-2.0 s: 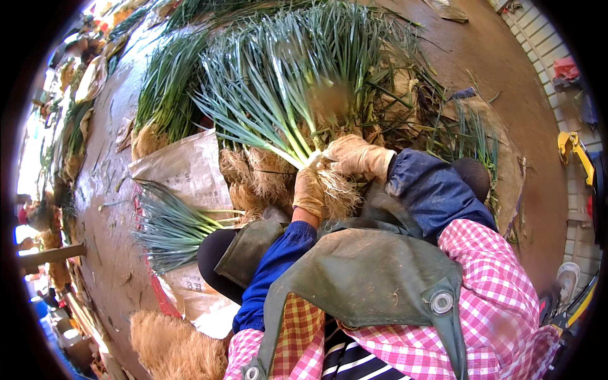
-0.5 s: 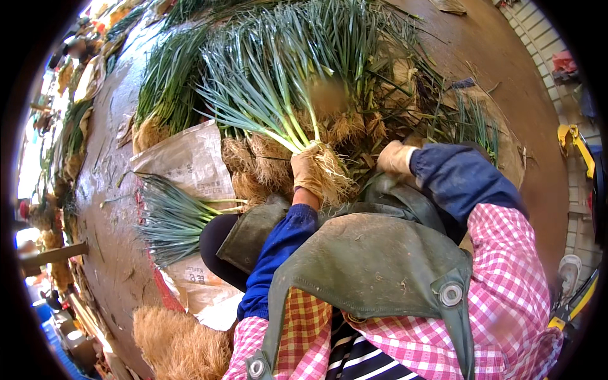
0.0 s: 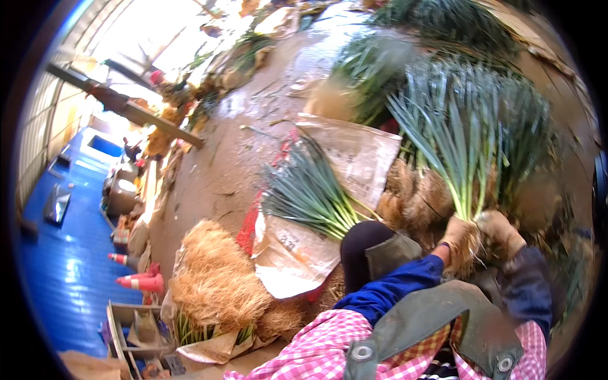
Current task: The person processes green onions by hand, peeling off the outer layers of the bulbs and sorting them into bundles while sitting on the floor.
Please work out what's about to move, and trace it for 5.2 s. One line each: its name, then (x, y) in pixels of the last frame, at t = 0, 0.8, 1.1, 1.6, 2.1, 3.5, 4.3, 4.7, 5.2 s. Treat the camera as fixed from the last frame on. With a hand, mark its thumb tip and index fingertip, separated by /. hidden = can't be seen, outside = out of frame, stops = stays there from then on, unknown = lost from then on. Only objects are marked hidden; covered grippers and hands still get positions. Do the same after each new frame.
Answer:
left hand: (477, 219)/(476, 212) (478, 224)/(481, 224) (477, 222)/(481, 221) (473, 215)/(478, 218) (466, 214)/(475, 215) (472, 213)/(473, 211) (469, 217)/(473, 213) (473, 215)/(476, 212) (475, 212)/(478, 212)
right hand: (478, 223)/(477, 224) (479, 190)/(475, 196) (473, 185)/(470, 188) (486, 193)/(481, 195) (475, 230)/(475, 233) (522, 234)/(526, 227) (482, 160)/(496, 162) (517, 156)/(523, 152) (479, 213)/(477, 211)

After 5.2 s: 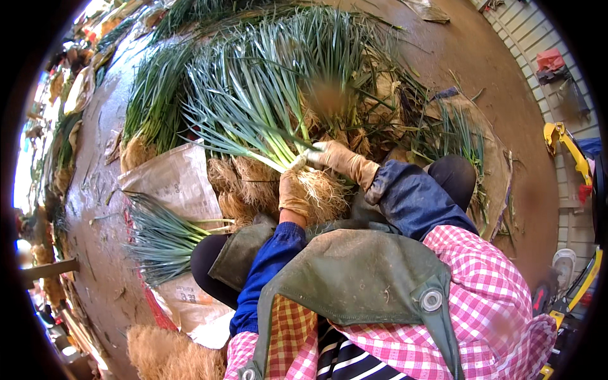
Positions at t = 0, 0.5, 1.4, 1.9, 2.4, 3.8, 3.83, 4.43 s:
bunch of peeled green onions: (266, 138) (265, 139) (252, 139) (255, 140) (254, 133) (271, 141) (267, 142) (272, 139)
right hand: (307, 155)/(305, 155) (320, 138)/(322, 140) (300, 130)/(295, 140) (286, 136)/(288, 136) (310, 158)/(309, 155) (376, 124)/(383, 124) (362, 129)/(369, 128) (313, 157)/(314, 163)

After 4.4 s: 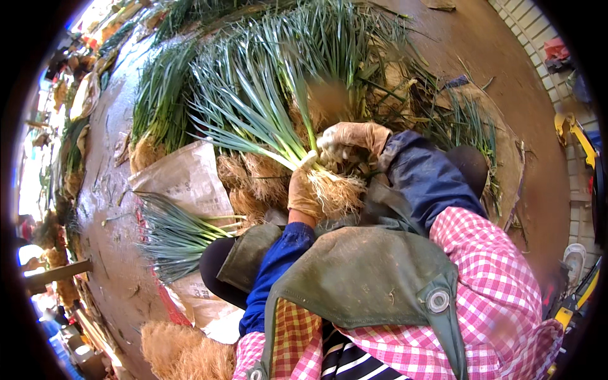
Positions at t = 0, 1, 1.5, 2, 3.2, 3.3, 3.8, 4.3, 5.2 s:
bunch of peeled green onions: (277, 136) (274, 135) (275, 138) (272, 145) (153, 233) (176, 239) (197, 253) (175, 241) (175, 241)
left hand: (312, 154)/(322, 150) (307, 153)/(312, 149) (304, 155)/(311, 155) (311, 173)/(317, 170) (168, 262)/(167, 261) (206, 261)/(204, 257) (220, 264)/(222, 263) (233, 172)/(227, 170) (231, 150)/(236, 149)
right hand: (320, 153)/(321, 158) (318, 159)/(318, 163) (447, 132)/(451, 125) (298, 147)/(296, 156) (459, 24)/(447, 10) (439, 39)/(426, 31) (325, 106)/(317, 109) (266, 137)/(272, 134) (246, 157)/(264, 159)

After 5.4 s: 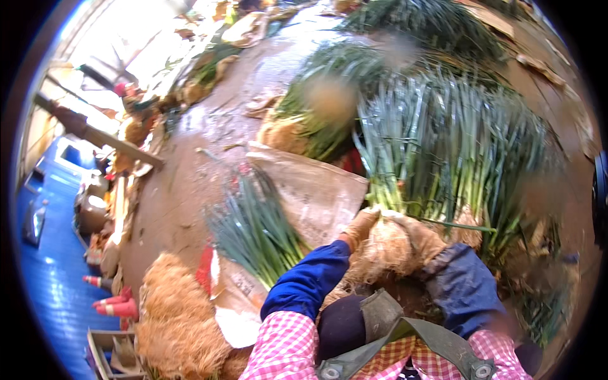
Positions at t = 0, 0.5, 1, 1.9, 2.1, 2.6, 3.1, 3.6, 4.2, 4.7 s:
large clump of unpeeled green onions: (388, 185) (467, 200) (451, 201) (464, 206) (474, 212) (488, 225) (488, 225) hidden hidden hidden
small bunch of green onions: hidden hidden hidden hidden hidden (443, 227) (446, 258) (456, 267) (449, 265) (457, 281)
left hand: (379, 210)/(383, 211) (463, 208)/(472, 204) (439, 235)/(429, 230) (440, 234)/(427, 227) (452, 225)/(448, 228) (440, 262)/(444, 262) (430, 284)/(440, 286) (440, 304)/(447, 307) (434, 291)/(438, 296) (449, 315)/(455, 315)
right hand: (389, 217)/(378, 222) (504, 238)/(487, 230) (468, 243)/(463, 248) (552, 337)/(568, 321) (538, 302)/(532, 292) (437, 249)/(430, 247) (462, 260)/(465, 258) (451, 251)/(445, 251) (487, 284)/(475, 284) (446, 270)/(442, 276)

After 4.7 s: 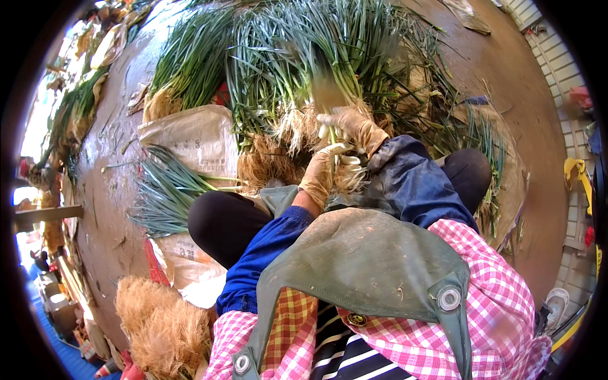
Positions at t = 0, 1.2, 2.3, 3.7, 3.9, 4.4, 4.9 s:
small bunch of green onions: (330, 114) hidden (326, 114) (314, 93) (317, 90) (316, 99) (319, 100)
handful of unpeeled green onions: hidden (253, 113) (354, 48) (354, 72) (358, 71) hidden hidden
left hand: (343, 145)/(351, 146) (328, 153)/(335, 154) (339, 137)/(345, 144) (329, 120)/(334, 118) (334, 117)/(340, 116) (342, 131)/(336, 134) (343, 136)/(329, 136)
right hand: (320, 115)/(321, 124) (247, 130)/(253, 129) (371, 77)/(365, 89) (339, 101)/(344, 108) (353, 92)/(354, 97) (313, 100)/(325, 94) (316, 95)/(326, 85)

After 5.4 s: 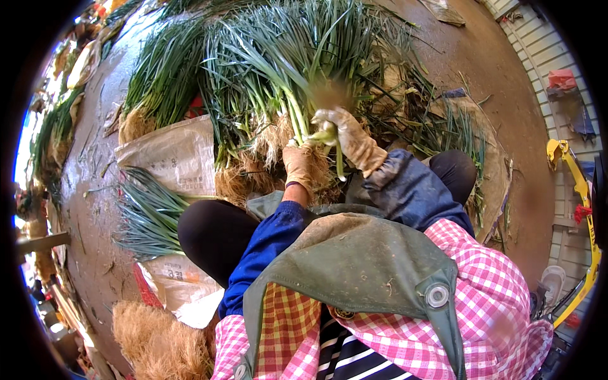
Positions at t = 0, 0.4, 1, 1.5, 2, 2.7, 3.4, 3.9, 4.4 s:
small bunch of green onions: (293, 106) (285, 102) (289, 102) (283, 107) (276, 106) (298, 94) (274, 106) (276, 109) (269, 110)
stripped outer onion leaves: (328, 119) (345, 80) (323, 116) (318, 131) (386, 106) hidden hidden hidden hidden
left hand: (313, 137)/(310, 137) (310, 137)/(305, 132) (316, 141)/(313, 124) (302, 128)/(313, 134) (293, 120)/(309, 120) (315, 119)/(330, 121) (303, 132)/(304, 132) (303, 135)/(306, 137) (294, 136)/(298, 133)
right hand: (323, 113)/(319, 121) (345, 95)/(337, 92) (311, 136)/(312, 136) (309, 157)/(305, 143) (419, 133)/(396, 133) (316, 136)/(316, 136) (316, 136)/(328, 144) (300, 125)/(304, 128) (297, 121)/(306, 114)

